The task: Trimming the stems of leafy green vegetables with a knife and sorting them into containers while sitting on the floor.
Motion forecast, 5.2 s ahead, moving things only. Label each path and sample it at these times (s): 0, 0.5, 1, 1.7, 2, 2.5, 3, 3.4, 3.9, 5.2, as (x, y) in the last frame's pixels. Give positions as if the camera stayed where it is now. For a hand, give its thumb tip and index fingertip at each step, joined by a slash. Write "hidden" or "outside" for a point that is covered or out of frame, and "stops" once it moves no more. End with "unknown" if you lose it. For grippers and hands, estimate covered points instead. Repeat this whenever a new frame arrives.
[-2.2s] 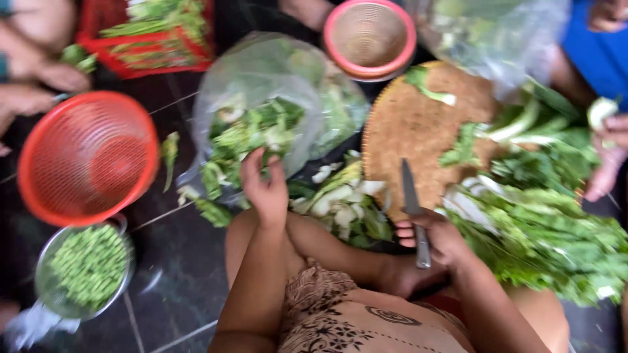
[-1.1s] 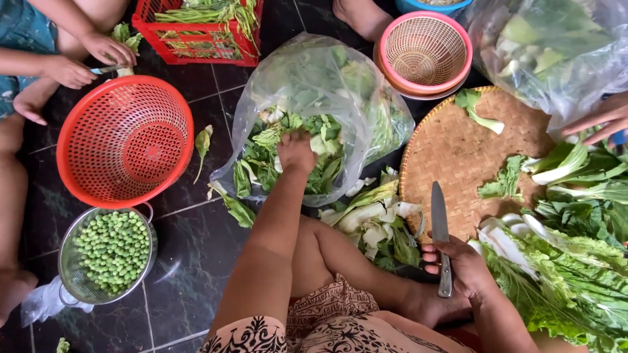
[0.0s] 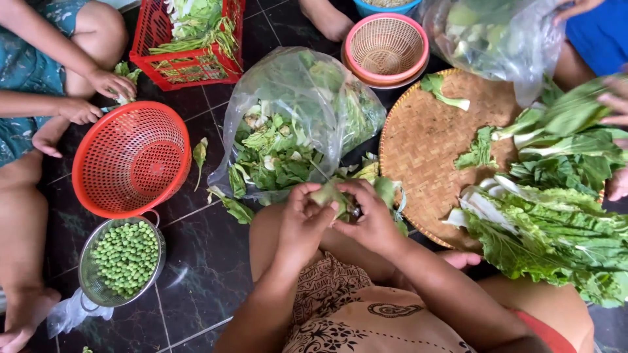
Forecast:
steel kitchen knife: (339, 191) (400, 151) (389, 169) (364, 209) (362, 211) (342, 212) (350, 220) (348, 222) (338, 208) (353, 195)
bok choy head: (332, 199) (369, 190) (340, 201) (335, 223) (335, 227) (335, 242) (337, 245) (335, 246) (341, 246) (361, 219)
left hand: (335, 204)/(318, 184) (380, 183)/(368, 156) (349, 190)/(350, 182) (346, 206)/(344, 209) (348, 210)/(348, 211) (352, 222)/(351, 226) (352, 223)/(353, 232) (351, 228)/(351, 240) (358, 225)/(354, 236) (354, 217)/(354, 208)
right hand: (326, 221)/(338, 187) (387, 174)/(390, 170) (402, 167)/(387, 199) (382, 216)/(370, 204) (378, 218)/(371, 201) (361, 219)/(356, 193) (372, 227)/(364, 198) (367, 228)/(356, 199) (359, 213)/(352, 197) (368, 202)/(368, 199)

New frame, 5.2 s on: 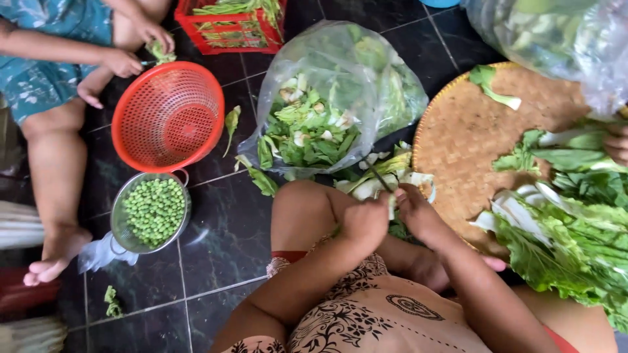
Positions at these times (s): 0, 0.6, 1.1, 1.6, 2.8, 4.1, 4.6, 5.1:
steel kitchen knife: (383, 182) (429, 155) (526, 152) (599, 127) (435, 188) (381, 205) (370, 209) (357, 202)
bok choy head: (388, 208) (412, 197) (599, 152) hidden hidden hidden hidden hidden
small bok choy head: hidden hidden hidden hidden (284, 102) (348, 225) (347, 235) (346, 235)
left hand: (381, 205)/(382, 195) (412, 169)/(409, 159) (398, 171)/(396, 159) (413, 189)/(414, 170) (289, 107)/(286, 103) (365, 205)/(368, 208) (367, 217)/(373, 223) (371, 219)/(370, 235)
right hand: (399, 192)/(397, 188) (408, 188)/(428, 163) (533, 170)/(545, 151) (623, 133)/(627, 122) (429, 201)/(423, 194) (401, 215)/(394, 200) (391, 218)/(382, 199) (378, 210)/(370, 199)

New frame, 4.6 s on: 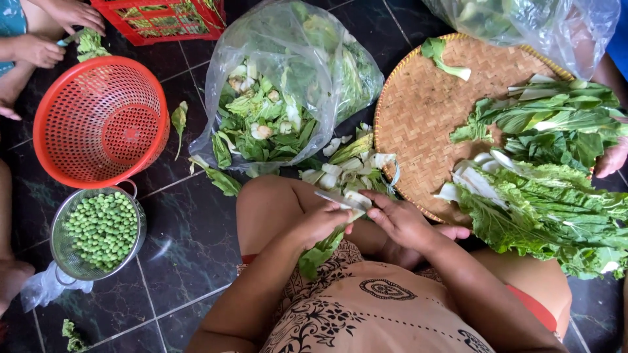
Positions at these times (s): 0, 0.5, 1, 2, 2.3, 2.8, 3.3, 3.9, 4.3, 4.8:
steel kitchen knife: (351, 205) (338, 199) (348, 203) (356, 158) (373, 151) (544, 104) (418, 162) (417, 176) (408, 176) (378, 155)
small bok choy head: (332, 235) (330, 235) (331, 233) (352, 195) (372, 194) (559, 131) (546, 123) stops
napa cabbage piece with white stalk: hidden hidden hidden hidden hidden hidden hidden (289, 141) (255, 126) (297, 165)
left hand: (350, 213)/(356, 219) (353, 214)/(354, 231) (354, 205)/(358, 212) (341, 176)/(340, 168) (358, 179)/(358, 169) (344, 197)/(346, 180) (290, 135)/(289, 128) (292, 127)/(285, 118) (235, 128)/(235, 118) (302, 192)/(307, 189)
right hand: (374, 211)/(362, 193) (359, 205)/(350, 195) (368, 207)/(353, 184) (362, 180)/(371, 160) (365, 192)/(378, 158) (498, 142)/(494, 126) (426, 180)/(428, 160) (418, 196)/(418, 177) (409, 197)/(409, 176) (357, 184)/(366, 142)

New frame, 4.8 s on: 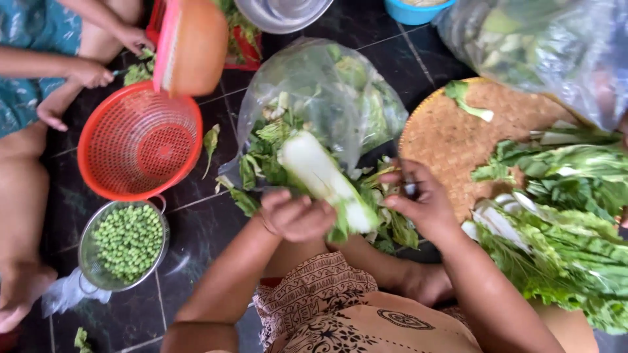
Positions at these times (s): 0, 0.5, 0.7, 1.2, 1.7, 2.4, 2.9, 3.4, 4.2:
steel kitchen knife: (404, 176) (434, 157) (421, 164) (403, 184) (388, 196) (393, 204) (401, 177) (545, 191) (531, 193)
napa cabbage piece with white stalk: (326, 181) (394, 180) (392, 189) (371, 221) (385, 242) (349, 187) (396, 190) (572, 231) (509, 220)
left hand: (329, 208)/(334, 206) (368, 190)/(370, 187) (379, 188)/(371, 168) (365, 207)/(367, 184) (388, 219)/(390, 218) (301, 140)/(306, 142) (359, 163)/(358, 160) (381, 187)/(378, 165) (299, 148)/(297, 141)
right hand: (383, 203)/(392, 164) (394, 197)/(412, 181) (401, 195)/(409, 183) (429, 194)/(412, 175) (410, 203)/(393, 180) (383, 227)/(374, 185) (408, 213)/(416, 176) (560, 231)/(564, 202) (518, 219)/(555, 212)

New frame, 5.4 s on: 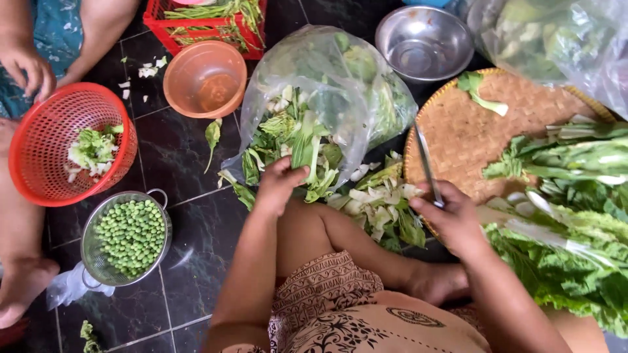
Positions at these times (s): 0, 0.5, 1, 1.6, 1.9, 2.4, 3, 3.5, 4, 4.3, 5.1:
steel kitchen knife: (428, 165) (437, 152) (574, 149) (436, 181) (421, 184) (395, 221) (376, 212) (363, 203) (395, 199) (412, 174) (574, 146)
small bok choy head: (308, 149) (392, 214) (395, 143) (423, 193) (397, 196) (381, 233) (380, 246) (377, 249) (384, 239) (425, 216) outside
single bok choy leaf: hidden (399, 182) (478, 200) hidden hidden hidden hidden hidden hidden hidden hidden
left hand: (308, 170)/(304, 162) (380, 234)/(375, 213) (379, 153)/(382, 140) (405, 197)/(404, 179) (386, 189)/(388, 181) (375, 216)/(381, 212) (383, 228)/(384, 228) (376, 234)/(379, 226) (381, 214)/(383, 204) (405, 205)/(402, 189) (378, 201)/(375, 183)
right hand: (415, 203)/(422, 189) (408, 184)/(414, 168) (506, 183)/(518, 162) (409, 201)/(423, 189) (417, 211)/(415, 193) (419, 230)/(409, 206) (396, 225)/(392, 196) (384, 213)/(384, 205) (409, 196)/(409, 180) (402, 213)/(423, 174) (584, 164)/(596, 137)

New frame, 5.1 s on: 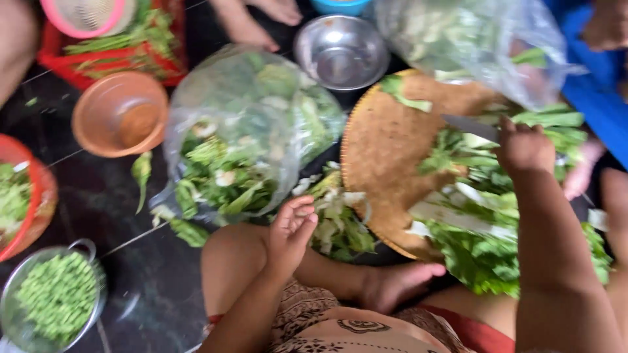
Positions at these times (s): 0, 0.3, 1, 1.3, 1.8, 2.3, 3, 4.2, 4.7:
steel kitchen knife: (486, 131) (404, 166) (387, 189) (380, 149) (352, 91) (308, 89) (382, 149) (350, 122) hidden
clear plastic bag of leafy greens: (247, 133) (247, 133) (236, 134) (242, 131) (238, 145) (248, 150) (254, 152) (240, 144) (203, 142)
small bok choy head: (535, 123) (491, 130) (491, 130) (491, 130) (491, 130) (491, 130) (491, 130) hidden hidden
left hand: (311, 218)/(307, 200) (245, 179)/(241, 165) (277, 119)/(292, 89) (259, 97)/(276, 96) (251, 203)/(256, 192) (269, 237)/(270, 237) (266, 231)/(267, 228) unknown
right hand: (496, 147)/(502, 121) (420, 184)/(424, 172) (390, 212)/(390, 207) (380, 174)/(381, 173) (356, 121)/(358, 121) (318, 109)/(326, 119) (383, 170)/(395, 168) (243, 82)/(249, 92) (199, 71)/(208, 81)

